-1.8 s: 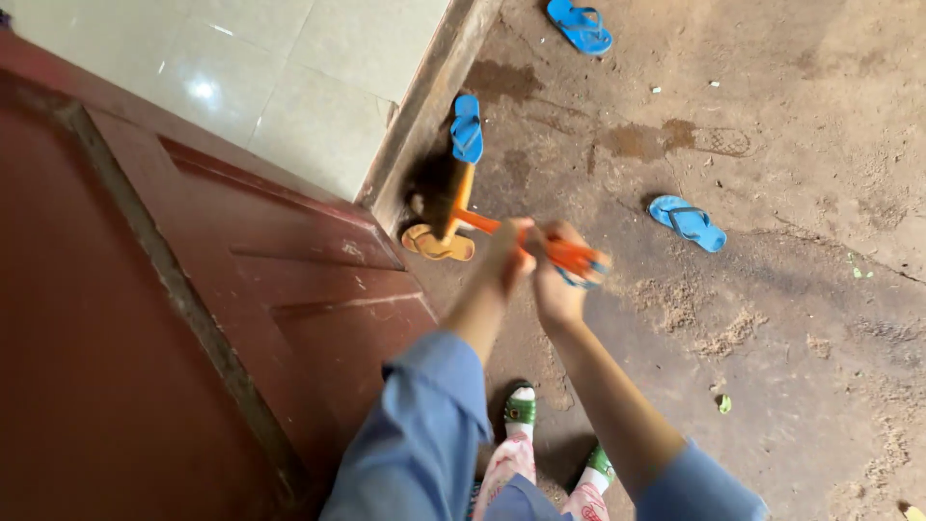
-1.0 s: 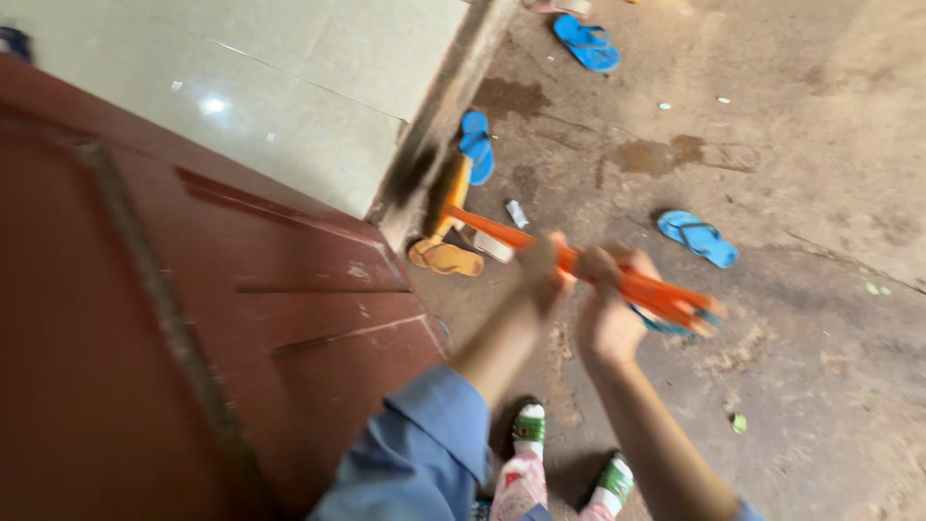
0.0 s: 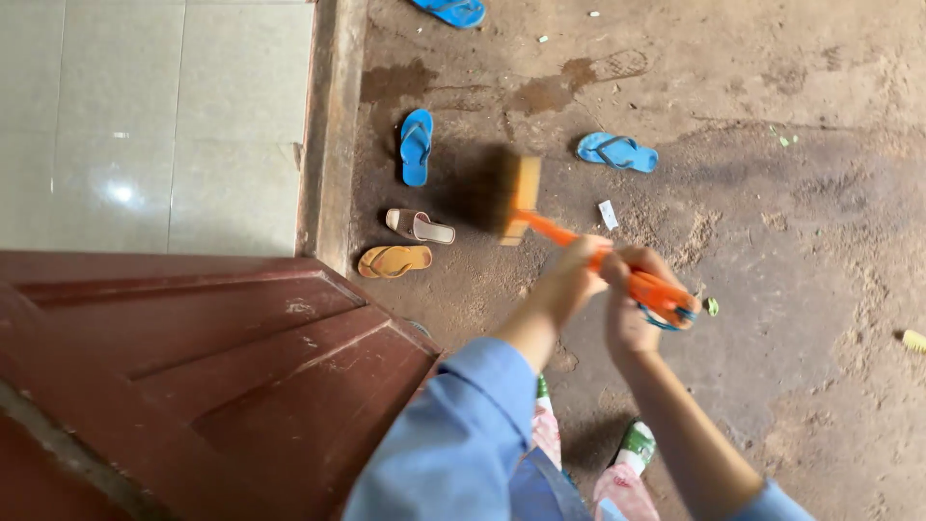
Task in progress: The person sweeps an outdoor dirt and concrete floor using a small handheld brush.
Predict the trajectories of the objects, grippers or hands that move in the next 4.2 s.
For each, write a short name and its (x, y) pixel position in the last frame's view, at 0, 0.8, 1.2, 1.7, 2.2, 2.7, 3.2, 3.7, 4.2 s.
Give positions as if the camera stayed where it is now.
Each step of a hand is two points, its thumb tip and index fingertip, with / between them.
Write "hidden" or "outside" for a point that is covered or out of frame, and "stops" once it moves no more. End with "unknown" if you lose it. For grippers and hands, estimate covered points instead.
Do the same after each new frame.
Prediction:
orange-handled broom: (561, 236) (766, 308) (748, 338) (875, 413) outside (786, 245) outside outside (718, 9)
left hand: (602, 237)/(606, 244) (777, 328)/(767, 333) (763, 339)/(765, 353) (874, 435)/(873, 436) outside (789, 258)/(791, 261) outside outside (717, 22)/(720, 29)
right hand: (612, 260)/(614, 269) (805, 358)/(804, 365) outside outside outside (878, 272)/(879, 277) outside outside outside

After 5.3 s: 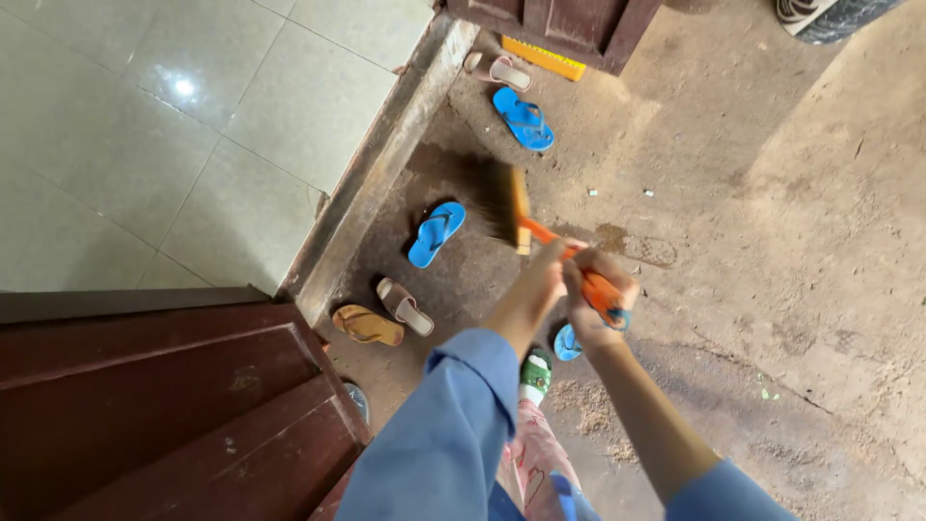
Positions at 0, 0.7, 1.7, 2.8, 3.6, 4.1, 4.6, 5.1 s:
orange-handled broom: (547, 236) (596, 195) (588, 181) (606, 225) (737, 360) (753, 211) (831, 216) (823, 62)
left hand: (579, 235)/(582, 241) (660, 178)/(658, 183) (645, 221)/(639, 219) (644, 269)/(647, 275) (734, 395)/(723, 397) (753, 254)/(743, 262) (827, 270)/(816, 276) (797, 119)/(786, 126)
right hand: (568, 259)/(569, 264) (674, 210)/(687, 217) (646, 193)/(642, 211) (631, 237)/(626, 242) (764, 411)/(757, 409) (869, 287)/(838, 293) (881, 225)/(869, 229) (871, 102)/(874, 101)

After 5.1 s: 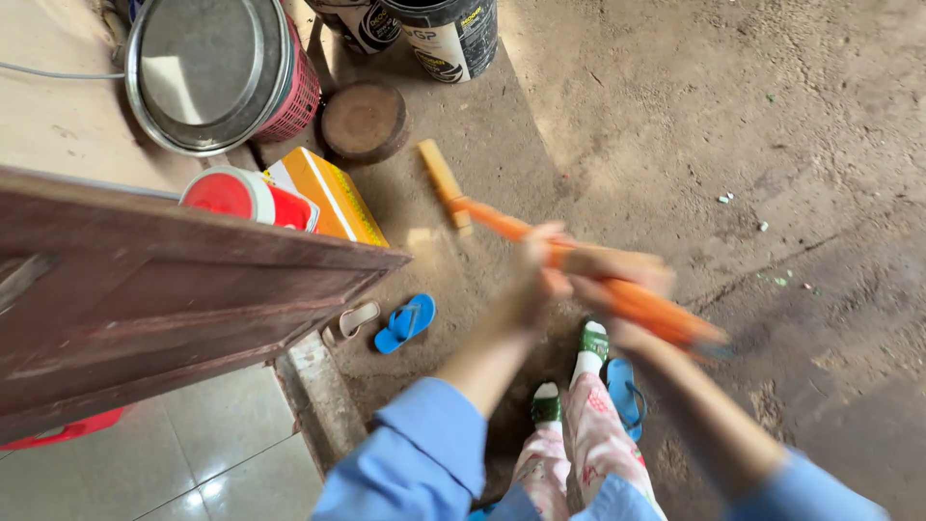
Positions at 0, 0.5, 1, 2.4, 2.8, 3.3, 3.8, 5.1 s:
orange-handled broom: (512, 229) (672, 146) (525, 61) outside outside outside outside outside
left hand: (548, 233)/(549, 243) (701, 159)/(717, 173) (569, 73)/(575, 81) outside outside outside outside outside
right hand: (572, 279)/(572, 269) (720, 158)/(714, 162) (596, 27)/(590, 41) outside outside outside outside outside

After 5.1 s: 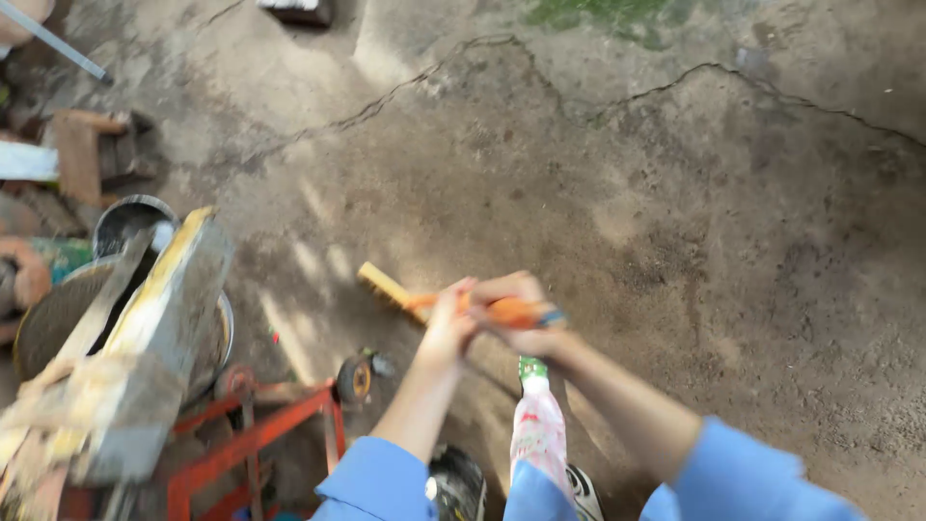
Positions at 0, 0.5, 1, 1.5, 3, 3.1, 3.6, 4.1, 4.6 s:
orange-handled broom: (431, 304) (735, 266) (662, 182) (850, 216) outside outside outside outside outside
left hand: (464, 281)/(481, 281) (793, 298)/(779, 306) (698, 203)/(701, 220) (848, 272)/(844, 276) (910, 25)/(894, 44) (870, 51)/(854, 65) outside (920, 335)/(918, 333) outside
right hand: (469, 318)/(482, 322) (788, 304)/(773, 316) (750, 212)/(745, 207) outside outside outside outside outside outside

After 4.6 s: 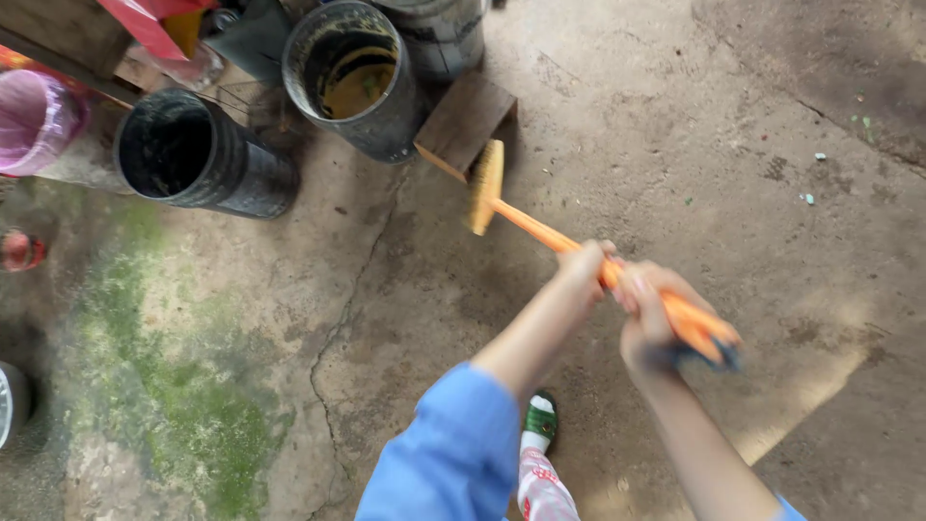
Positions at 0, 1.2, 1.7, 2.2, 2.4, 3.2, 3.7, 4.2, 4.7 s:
orange-handled broom: (557, 242) (489, 304) (644, 240) (627, 184) (638, 158) (657, 210) (582, 514) (563, 163) (664, 195)
left hand: (610, 245)/(607, 249) (533, 274)/(530, 280) (664, 228)/(657, 246) (641, 199)/(626, 210) (655, 180)/(632, 196) (707, 250)/(686, 258) outside (577, 236)/(565, 237) (650, 262)/(642, 263)
right hand: (636, 278)/(642, 297) (550, 333)/(571, 346) (893, 349)/(910, 361) (667, 258)/(692, 256) (653, 265)/(678, 263) (670, 301)/(656, 326) outside (516, 122)/(509, 137) (628, 208)/(627, 220)

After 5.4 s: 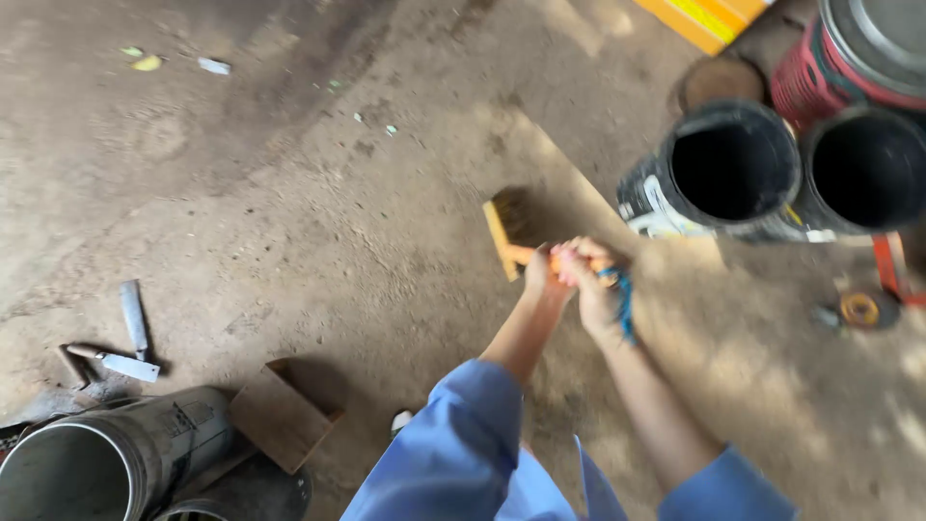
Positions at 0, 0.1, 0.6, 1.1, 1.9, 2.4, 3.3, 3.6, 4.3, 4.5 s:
orange-handled broom: (525, 256) (475, 257) (468, 125) (536, 67) (341, 31) outside outside outside outside outside
small white wrapper: (214, 65) (214, 65) (214, 65) (214, 65) (214, 65) (214, 65) (214, 65) (214, 65) (203, 77) (126, 143)
left hand: (550, 245)/(553, 252) (506, 240)/(511, 246) (507, 131)/(513, 137) (548, 68)/(554, 76) (371, 57)/(376, 54) outside outside outside outside outside
right hand: (567, 252)/(563, 263) (528, 240)/(534, 259) (545, 88)/(535, 110) (552, 31)/(547, 24) outside outside outside outside outside outside

